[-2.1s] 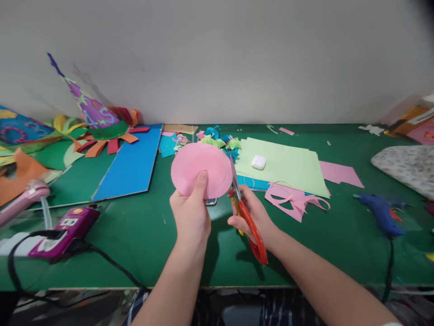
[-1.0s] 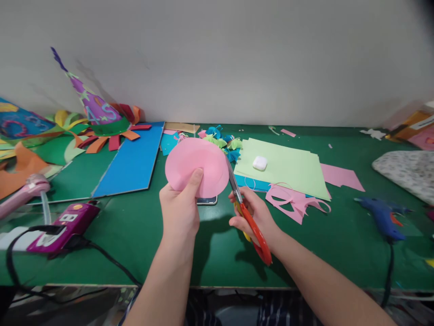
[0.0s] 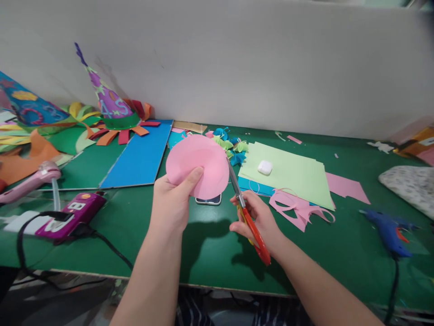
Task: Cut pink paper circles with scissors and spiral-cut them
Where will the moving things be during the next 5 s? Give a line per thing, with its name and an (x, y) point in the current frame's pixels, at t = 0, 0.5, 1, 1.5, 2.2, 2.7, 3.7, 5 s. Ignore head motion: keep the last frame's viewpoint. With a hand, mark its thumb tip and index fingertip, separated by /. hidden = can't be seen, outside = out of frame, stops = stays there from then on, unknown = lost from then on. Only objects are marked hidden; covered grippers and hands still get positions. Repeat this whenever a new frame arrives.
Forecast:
pink paper circle: (198, 166) (210, 170) (216, 172) (216, 172) (211, 172) (209, 174) (213, 177) (251, 196)
scissors with red and yellow handles: (244, 210) (247, 210) (251, 207) (251, 206) (251, 205) (248, 208) (250, 208) (293, 230)
left hand: (205, 166)/(198, 164) (215, 172)/(208, 170) (221, 174)/(213, 172) (225, 175)/(216, 173) (220, 175)/(211, 172) (218, 176)/(210, 174) (222, 178)/(214, 177) (259, 192)/(254, 199)
right hand: (224, 229)/(231, 204) (241, 240)/(231, 193) (244, 230)/(235, 196) (246, 225)/(237, 196) (242, 224)/(234, 195) (246, 242)/(232, 195) (244, 231)/(235, 196) (294, 266)/(271, 216)

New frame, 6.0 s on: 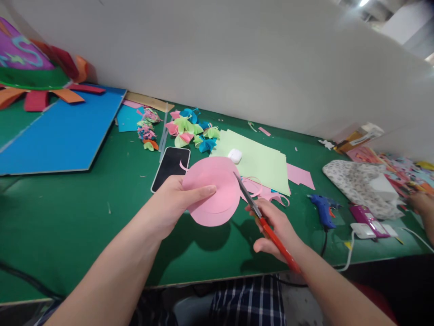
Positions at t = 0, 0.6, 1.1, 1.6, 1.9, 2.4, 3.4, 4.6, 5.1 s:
pink paper circle: (212, 190) (218, 199) (222, 204) (226, 216) (234, 226) (241, 240) (256, 259) (234, 219) (217, 233)
scissors with red and yellow handles: (262, 220) (263, 221) (263, 222) (280, 235) (294, 246) (310, 258) (314, 264) (315, 263) (269, 273)
left hand: (222, 187)/(219, 190) (229, 194)/(224, 199) (231, 199)/(225, 205) (237, 211)/(231, 218) (250, 222)/(240, 227) (256, 238)/(245, 243) (271, 252)/(262, 265) (244, 233)/(236, 231) (225, 230)/(215, 224)

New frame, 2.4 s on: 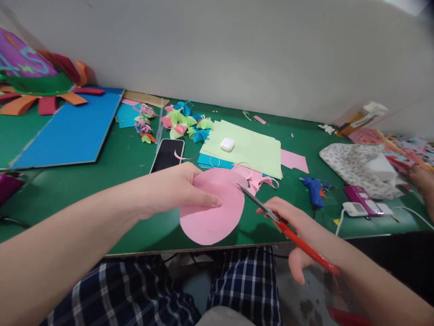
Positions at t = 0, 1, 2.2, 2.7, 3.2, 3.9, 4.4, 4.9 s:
pink paper circle: (213, 206) (222, 217) (212, 192) (194, 201) (206, 204) (202, 212) (206, 214) (206, 214)
scissors with red and yellow handles: (279, 223) (280, 226) (285, 227) (249, 240) (262, 216) (254, 236) stops
left hand: (225, 203)/(218, 208) (235, 213)/(226, 221) (219, 202)/(214, 202) (199, 197)/(195, 196) (211, 202)/(206, 200) (213, 208)/(209, 207) (217, 210)/(213, 214) (220, 212)/(214, 210)
right hand: (291, 300)/(260, 218) (312, 312)/(261, 222) (290, 299)/(260, 223) (235, 223)/(221, 215) (234, 219)/(243, 197) (256, 322)/(230, 220) (270, 307)/(230, 224) (264, 294)/(229, 225)

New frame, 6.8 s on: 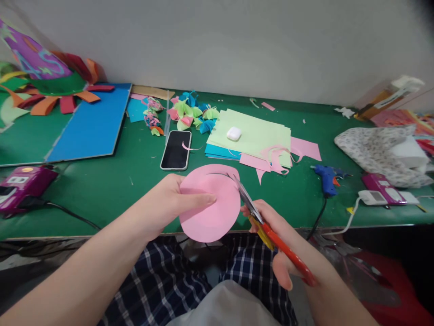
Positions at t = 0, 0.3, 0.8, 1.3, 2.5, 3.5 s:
scissors with red and yellow handles: (263, 225) (262, 224) (262, 223) hidden (268, 225) (273, 227)
left hand: (220, 198)/(215, 204) (224, 199)/(216, 207) (225, 200)/(220, 207) (223, 201)/(217, 210) (219, 203)/(216, 208) (220, 206)/(216, 213)
right hand: (288, 306)/(242, 215) (283, 295)/(244, 218) (287, 277)/(248, 224) unknown

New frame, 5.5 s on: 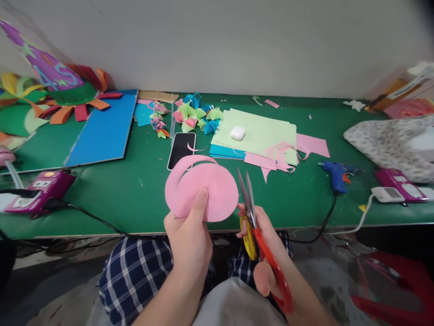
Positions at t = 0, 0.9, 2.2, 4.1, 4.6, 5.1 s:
scissors with red and yellow handles: (255, 230) (247, 234) (249, 235) hidden hidden hidden
right hand: (228, 223)/(225, 207) (226, 266)/(228, 214) (239, 213)/(226, 221) unknown

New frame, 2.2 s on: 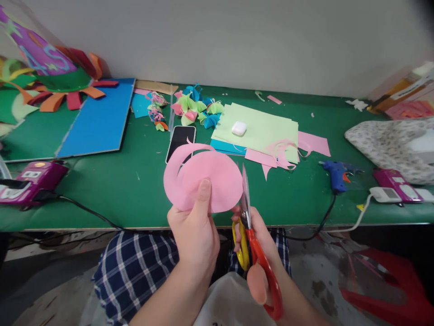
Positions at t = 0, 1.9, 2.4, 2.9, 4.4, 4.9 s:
pink paper circle: (203, 179) (207, 179) (207, 178) (209, 179) (215, 181) (213, 180)
scissors with red and yellow handles: (249, 232) hidden hidden hidden (257, 226) (260, 226)
left hand: (210, 179)/(205, 178) (214, 179)/(209, 178) (213, 177)/(208, 177) (213, 177)/(209, 176) (220, 181)/(212, 175) (218, 178)/(213, 174)

